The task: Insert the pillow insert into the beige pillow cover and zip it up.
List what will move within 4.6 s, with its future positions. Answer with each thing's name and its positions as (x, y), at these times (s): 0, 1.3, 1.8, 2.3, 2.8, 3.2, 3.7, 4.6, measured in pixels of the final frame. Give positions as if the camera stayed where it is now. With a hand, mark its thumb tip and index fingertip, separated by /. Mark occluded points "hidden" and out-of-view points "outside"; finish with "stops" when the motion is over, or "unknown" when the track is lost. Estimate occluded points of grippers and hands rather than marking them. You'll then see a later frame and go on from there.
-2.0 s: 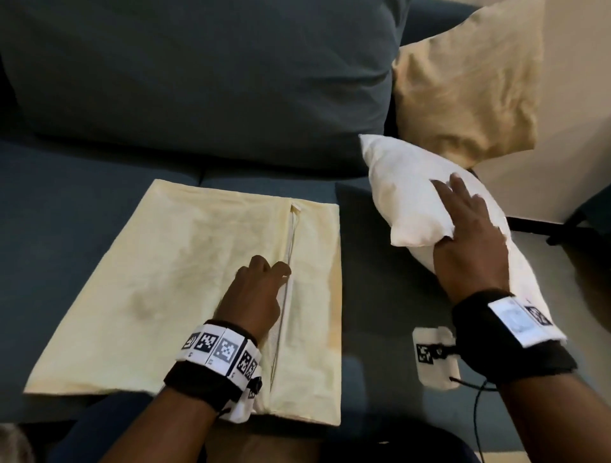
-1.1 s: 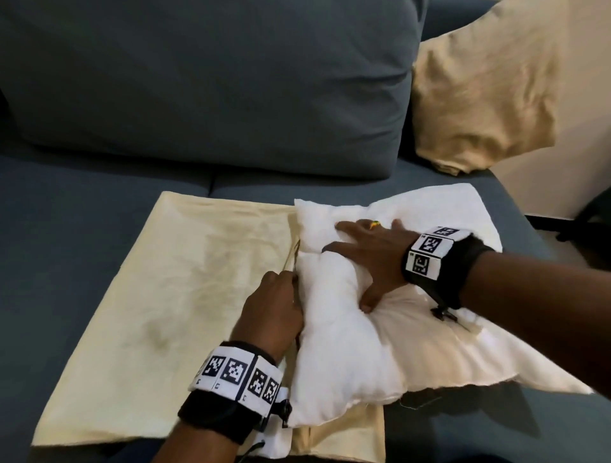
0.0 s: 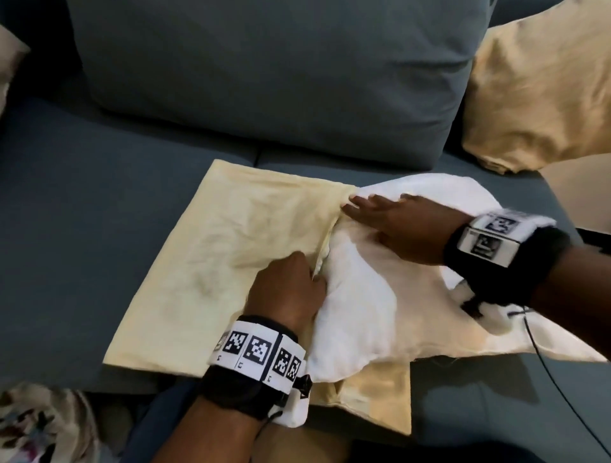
beige zippered pillow cover: (243, 267) (265, 290) (301, 313) (294, 279) (271, 278) (266, 271) (258, 244) (322, 254)
white pillow insert: (420, 282) (410, 297) (431, 318) (451, 314) (434, 273) (396, 312) (384, 306) (413, 322)
left hand: (319, 272)/(307, 281) (355, 199)/(345, 190) (421, 176)/(422, 179) (357, 368)/(334, 371) (370, 434)/(356, 435) (346, 323)/(308, 336) (347, 208)/(348, 204) (334, 362)/(332, 335)
right hand: (373, 237)/(339, 210) (399, 239)/(402, 216) (403, 219)/(392, 212) (402, 403)/(377, 283) (371, 299)/(341, 266) (388, 250)/(387, 245) (370, 239)/(400, 236) (396, 399)/(378, 278)

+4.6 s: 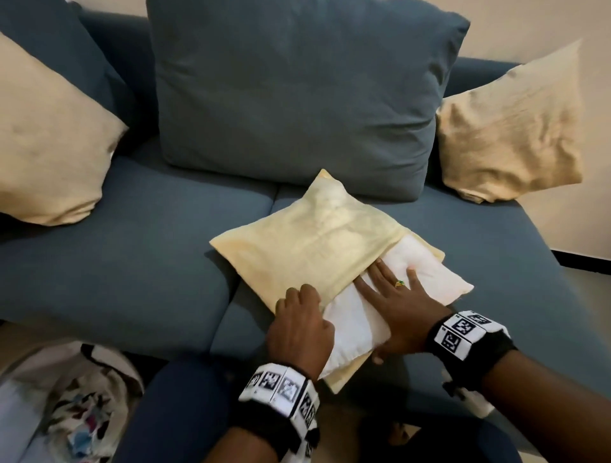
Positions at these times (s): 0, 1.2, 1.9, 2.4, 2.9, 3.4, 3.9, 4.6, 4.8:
beige zippered pillow cover: (313, 248) (292, 240) (299, 232) (319, 221) (314, 220) (296, 234) (297, 225) (286, 245) (292, 241)
white pillow insert: (382, 301) (334, 277) (373, 270) (350, 290) (342, 295) (334, 272) (342, 262) (357, 270) (350, 274)
left hand: (322, 323)/(320, 303) (290, 342)/(292, 355) (354, 239)/(354, 227) (368, 231)/(368, 232) (322, 252)/(327, 234) (305, 288)/(303, 242) (288, 259)/(284, 239) (299, 309)/(298, 316) (300, 307)/(272, 322)
right hand: (370, 358)/(356, 270) (351, 285)/(337, 240) (359, 295)/(367, 239) (388, 292)/(356, 259) (377, 297)/(352, 257) (373, 270)/(379, 215) (338, 303)/(345, 298) (300, 334)/(304, 322) (336, 333)/(346, 320)

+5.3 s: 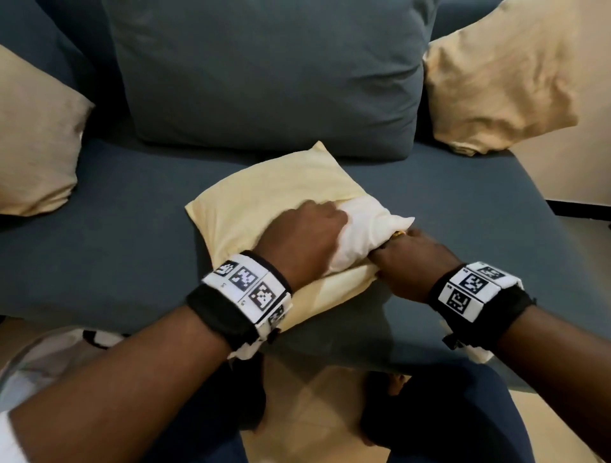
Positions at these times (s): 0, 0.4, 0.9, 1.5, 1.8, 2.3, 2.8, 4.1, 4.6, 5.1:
beige zippered pillow cover: (282, 200) (289, 213) (311, 234) (313, 237) (309, 237) (315, 237) (319, 235) (319, 230) (318, 235) (295, 227)
white pillow insert: (361, 229) (316, 247) (324, 258) (321, 268) (278, 264) (287, 266) (293, 265) (272, 259) hidden hidden
left hand: (349, 248)/(347, 237) (362, 316)/(359, 287) (261, 299)/(250, 285) (247, 263)/(247, 266) (382, 278)/(370, 269) (390, 291)/(391, 271) (375, 290)/(383, 282) (375, 257)/(369, 259) (284, 247)/(278, 259) (279, 250)/(281, 254)
right hand: (384, 272)/(372, 260) (395, 282)/(383, 266) (406, 280)/(407, 257) (422, 261)/(406, 247) (394, 275)/(395, 275) (398, 271)/(405, 285) (400, 261)/(414, 282) (387, 263)/(393, 275) (403, 263)/(405, 272) (321, 262)/(317, 261)

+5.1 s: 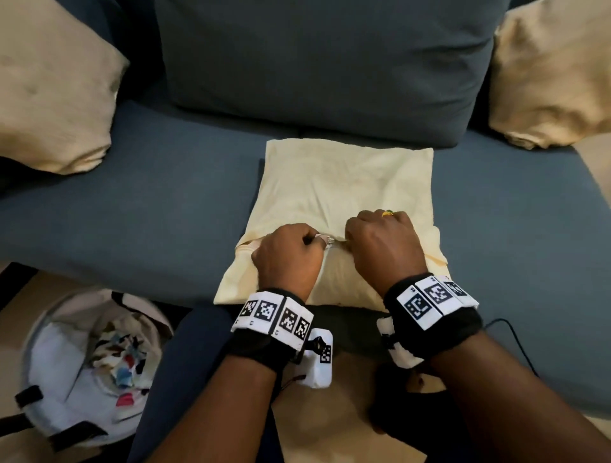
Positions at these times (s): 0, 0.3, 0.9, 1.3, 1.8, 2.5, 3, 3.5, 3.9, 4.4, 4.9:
beige zippered pillow cover: (339, 210) (342, 214) (343, 225) (345, 219) (397, 177) (382, 226) (378, 225) (375, 225) (380, 223) (376, 224) (378, 232)
left hand: (320, 234)/(321, 238) (256, 235)/(257, 237) (248, 253)/(241, 275) (224, 240)/(233, 246) (259, 86)/(269, 87) (298, 258)/(285, 255) (351, 275)/(356, 193) (349, 277)/(341, 195) (354, 289)/(358, 193) (309, 311)/(337, 217) (303, 295)/(325, 209)
right hand: (362, 250)/(360, 249) (378, 247)/(374, 246) (409, 260)/(432, 248) (456, 270)/(459, 290) (597, 107)/(559, 116) (460, 279)/(470, 257) (369, 288)/(390, 199) (368, 293)/(388, 208) (353, 289)/(371, 199) (410, 328)/(424, 233) (470, 327)/(480, 241)

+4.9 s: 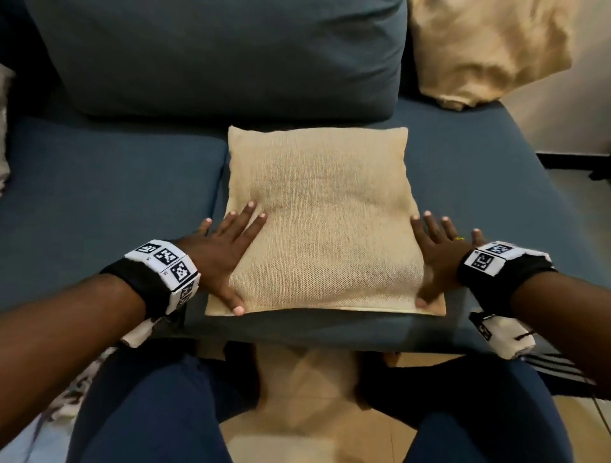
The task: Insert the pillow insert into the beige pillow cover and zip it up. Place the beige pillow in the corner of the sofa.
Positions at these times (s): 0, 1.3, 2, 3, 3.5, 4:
beige zippered pillow cover: (323, 220) (321, 227) (321, 227) (321, 227) (299, 148) (241, 43)
left hand: (250, 302)/(261, 207) (232, 147)/(231, 123) (251, 157)/(232, 141) (248, 161)/(235, 183) (215, 114)/(195, 81) (161, 89)/(160, 84)
right hand: (421, 296)/(419, 211) (361, 152)/(372, 103) (352, 170)/(376, 133) (408, 174)/(430, 173) (363, 91)/(365, 80) outside

